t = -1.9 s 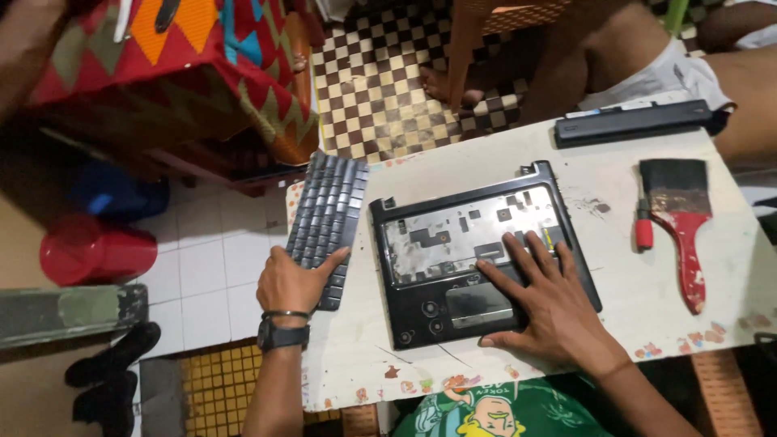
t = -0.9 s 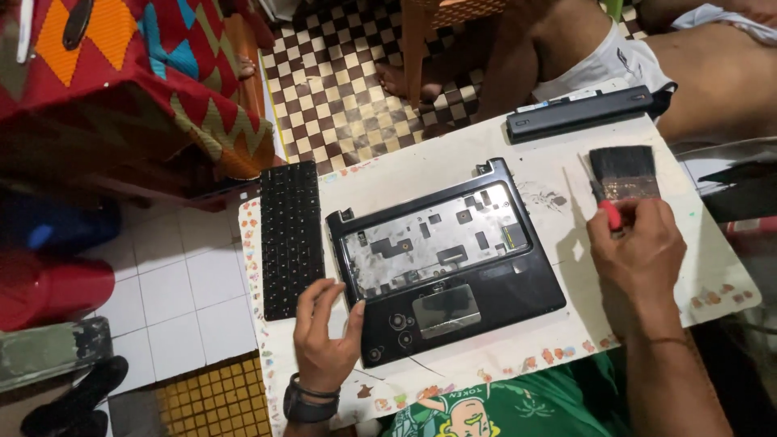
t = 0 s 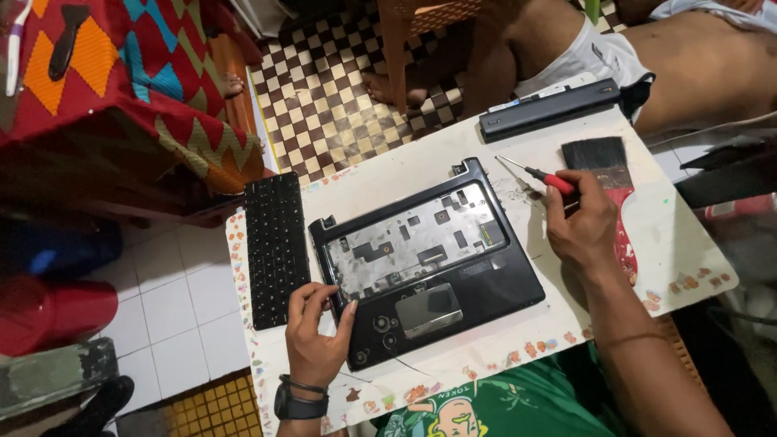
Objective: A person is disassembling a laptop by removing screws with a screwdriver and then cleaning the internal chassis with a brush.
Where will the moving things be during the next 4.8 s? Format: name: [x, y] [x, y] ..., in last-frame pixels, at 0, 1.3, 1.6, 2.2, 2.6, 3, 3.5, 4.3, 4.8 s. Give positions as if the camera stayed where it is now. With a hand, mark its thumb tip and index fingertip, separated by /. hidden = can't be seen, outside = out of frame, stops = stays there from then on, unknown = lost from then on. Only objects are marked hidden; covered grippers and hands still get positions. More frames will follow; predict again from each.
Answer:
red-handled screwdriver: [541, 176] [470, 294] [472, 295] [483, 295] [537, 204] [501, 188] [494, 185] [489, 175] [489, 175]
left hand: [352, 305]/[337, 287] [399, 300]/[397, 285] [399, 303]/[400, 289] [422, 308]/[423, 295] [410, 310]/[385, 278] [408, 322]/[384, 280] stops
right hand: [550, 189]/[556, 175] [499, 301]/[492, 285] [502, 306]/[491, 283] [516, 302]/[504, 275] [546, 200]/[551, 191] [500, 188]/[508, 185] [496, 179]/[505, 177] [470, 175]/[472, 157] [477, 169]/[484, 166]

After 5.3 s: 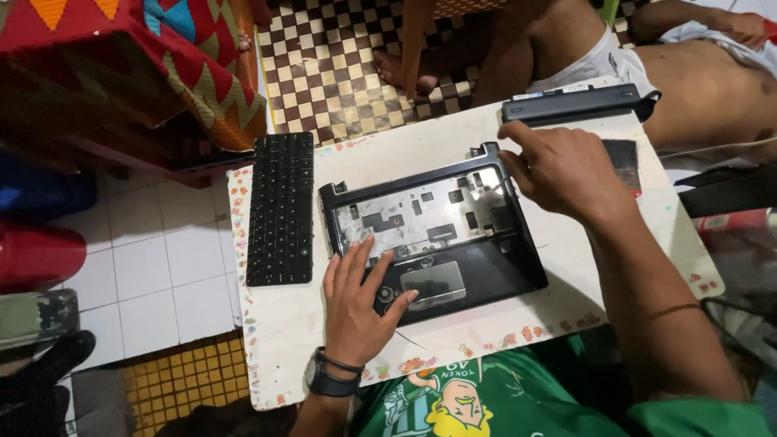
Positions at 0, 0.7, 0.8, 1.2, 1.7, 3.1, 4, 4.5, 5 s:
red-handled screwdriver: hidden hidden hidden hidden hidden [518, 163] [524, 172] [463, 197] [425, 199]
left hand: [412, 292]/[394, 252] [412, 292]/[393, 251] [412, 292]/[393, 251] [412, 293]/[393, 252] [411, 292]/[393, 253] [410, 292]/[392, 253] [411, 292]/[391, 252] [348, 267]/[337, 253] [349, 270]/[335, 251]
right hand: [505, 156]/[506, 134] [526, 160]/[524, 146] [506, 164]/[523, 160] [518, 153]/[518, 141] [506, 170]/[519, 179] [509, 159]/[537, 152] [529, 155]/[541, 157] [475, 186]/[473, 185] [435, 186]/[436, 181]

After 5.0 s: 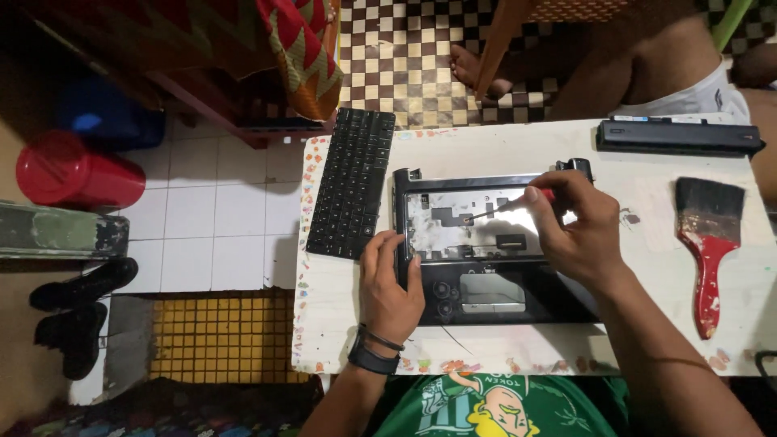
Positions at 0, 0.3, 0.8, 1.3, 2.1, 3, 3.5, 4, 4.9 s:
red-handled screwdriver: [515, 204] [507, 205] [499, 214] [480, 226] [492, 220] [594, 239] [628, 236] [613, 237] [587, 239]
left hand: [413, 259]/[403, 237] [414, 258]/[403, 237] [404, 266]/[402, 235] [399, 268]/[403, 239] [421, 262]/[410, 239] [480, 326]/[456, 258] [484, 324]/[463, 257] [460, 191]/[481, 175] [475, 184]/[472, 178]
right hand: [531, 193]/[530, 188] [515, 193]/[516, 191] [514, 199]/[509, 197] [495, 208]/[488, 206] [529, 198]/[520, 202] [639, 225]/[628, 231] [673, 224]/[664, 231] [656, 225]/[647, 230] [632, 225]/[621, 230]

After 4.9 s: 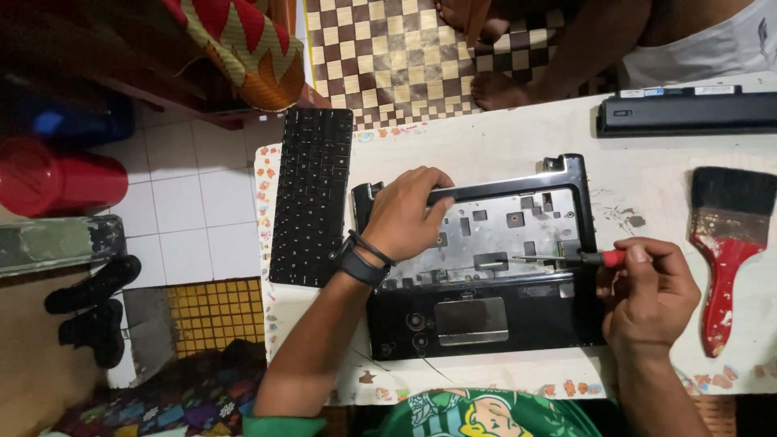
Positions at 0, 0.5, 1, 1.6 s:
left hand: [449, 200]/[447, 191] [449, 196]/[450, 190] [448, 184]/[447, 191] [456, 190]/[450, 193]

